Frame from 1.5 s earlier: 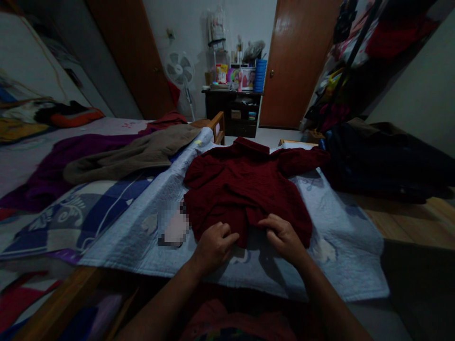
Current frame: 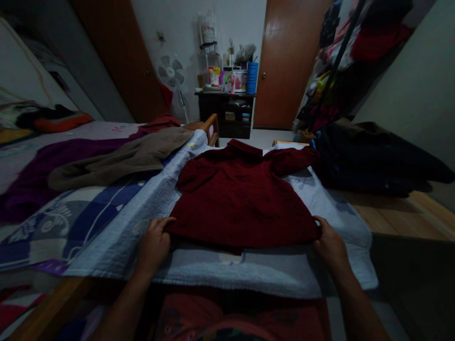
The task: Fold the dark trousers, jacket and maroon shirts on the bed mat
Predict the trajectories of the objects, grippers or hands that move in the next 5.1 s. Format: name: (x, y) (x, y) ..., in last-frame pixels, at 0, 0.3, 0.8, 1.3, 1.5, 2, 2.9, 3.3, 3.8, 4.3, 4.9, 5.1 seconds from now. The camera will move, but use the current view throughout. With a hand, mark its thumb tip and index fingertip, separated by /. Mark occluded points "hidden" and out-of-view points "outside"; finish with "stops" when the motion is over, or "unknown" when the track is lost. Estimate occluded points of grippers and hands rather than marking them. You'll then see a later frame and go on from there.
left hand: (165, 233)/(175, 220) (162, 235)/(170, 227) (161, 237)/(166, 227) (176, 242)/(180, 228) (197, 247)/(212, 229) (228, 237)/(234, 243) (236, 251)/(238, 248) (239, 248)/(240, 246) (230, 251)/(234, 251) (230, 251)/(232, 251) (240, 257)/(244, 254) (242, 253)/(246, 247)
right hand: (317, 235)/(311, 218) (328, 238)/(323, 222) (327, 249)/(310, 232) (322, 246)/(312, 233) (317, 245)/(309, 228) (306, 244)/(299, 238) (320, 247)/(310, 231) (323, 249)/(311, 232) (320, 251)/(308, 233) (316, 237)/(313, 240) (306, 249)/(302, 247) (307, 247)/(302, 246)

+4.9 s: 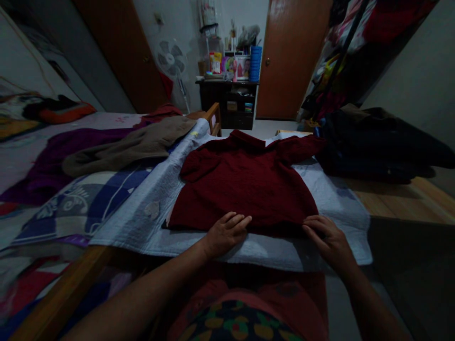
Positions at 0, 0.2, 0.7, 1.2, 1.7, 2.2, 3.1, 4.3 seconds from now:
left hand: (243, 235)/(247, 233) (245, 232)/(249, 227) (234, 231)/(238, 228) (224, 226)/(228, 224) (238, 236)/(246, 231) (238, 229)/(241, 228) (244, 178)/(243, 169) (228, 137)/(227, 139)
right hand: (305, 227)/(301, 226) (306, 226)/(302, 225) (316, 235)/(307, 220) (314, 233)/(310, 224) (322, 236)/(315, 219) (327, 232)/(316, 223) (260, 172)/(260, 167) (269, 141)/(269, 140)

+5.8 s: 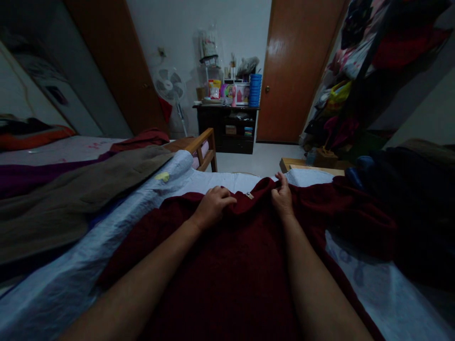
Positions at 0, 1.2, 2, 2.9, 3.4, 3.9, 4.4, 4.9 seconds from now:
maroon collared short-sleeve shirt: (238, 251) (239, 242) (237, 246) (235, 249) (237, 249) (237, 254) (237, 268) (231, 284)
left hand: (226, 205)/(236, 204) (219, 177)/(215, 167) (229, 197)/(220, 187) (208, 196)/(209, 195) (228, 198)/(223, 188) (245, 227)/(241, 210) (213, 234)/(215, 220) (175, 258)/(181, 235)
right hand: (273, 191)/(277, 173) (272, 184)/(278, 174) (260, 196)/(271, 190) (253, 197)/(260, 189) (258, 193)/(264, 185) (246, 211)/(249, 199) (264, 228)/(270, 214) (259, 261)/(264, 241)

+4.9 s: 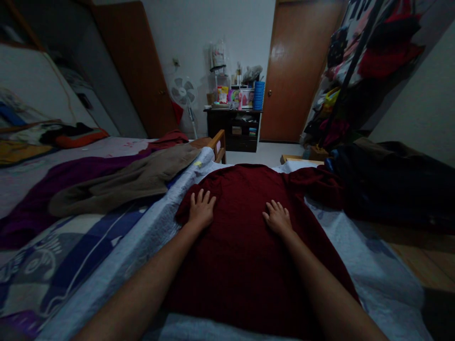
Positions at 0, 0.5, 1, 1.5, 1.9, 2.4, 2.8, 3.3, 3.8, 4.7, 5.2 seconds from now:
left hand: (213, 209)/(215, 198) (201, 198)/(204, 190) (197, 162)/(195, 150) (222, 190)/(227, 185) (213, 192)/(213, 190) (220, 183)/(217, 179) (236, 186)/(234, 180) (237, 189)/(234, 183) (227, 189)/(223, 183) (230, 181)/(228, 176) (245, 201)/(243, 192)
right hand: (263, 213)/(266, 204) (243, 224)/(244, 213) (243, 224)/(244, 213) (244, 224)/(244, 213) (244, 224)/(244, 213) (244, 224)/(243, 213) (243, 225)/(243, 213) (254, 200)/(252, 196) (266, 194)/(271, 189) (270, 178)/(275, 176) (258, 194)/(260, 187)

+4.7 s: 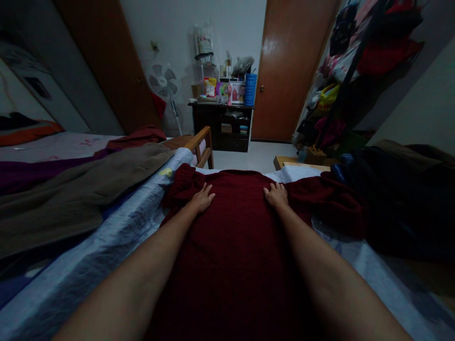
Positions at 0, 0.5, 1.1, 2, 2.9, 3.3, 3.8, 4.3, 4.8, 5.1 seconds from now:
maroon collared short-sleeve shirt: (236, 238) (238, 248) (238, 248) (238, 248) (238, 248) (238, 248) (238, 248) (243, 254) (243, 257) (241, 258)
left hand: (214, 193)/(212, 186) (233, 224)/(230, 210) (228, 268)/(227, 242) (205, 334)/(203, 287) outside outside outside outside outside outside
right hand: (265, 188)/(271, 185) (250, 212)/(252, 201) (244, 251)/(246, 232) (257, 312)/(258, 277) outside/(270, 310) outside/(276, 314) outside/(267, 319) outside outside outside

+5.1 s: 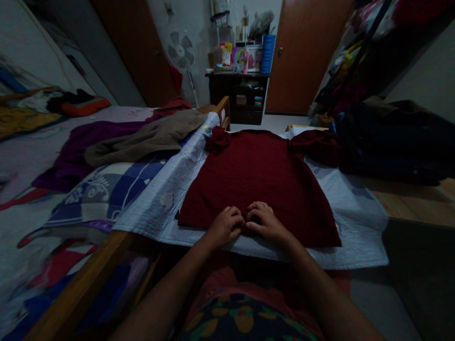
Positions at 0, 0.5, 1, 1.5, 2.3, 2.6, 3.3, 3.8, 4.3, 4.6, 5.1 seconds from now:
left hand: (239, 229)/(243, 228) (244, 225)/(248, 225) (247, 230)/(250, 231) (247, 237)/(250, 237) (247, 229)/(249, 230) (252, 229)/(250, 231) (254, 225)/(252, 223) (251, 186)/(251, 179) (234, 181)/(226, 173) (234, 182)/(226, 173) (226, 179)/(221, 172)
right hand: (248, 225)/(248, 221) (257, 214)/(256, 216) (256, 212)/(253, 214) (253, 216)/(250, 203) (257, 183)/(257, 182) (258, 179)/(258, 180) (265, 184)/(267, 177) (252, 189)/(251, 180) (268, 188)/(274, 179) (277, 190)/(286, 181) (276, 193)/(279, 185)

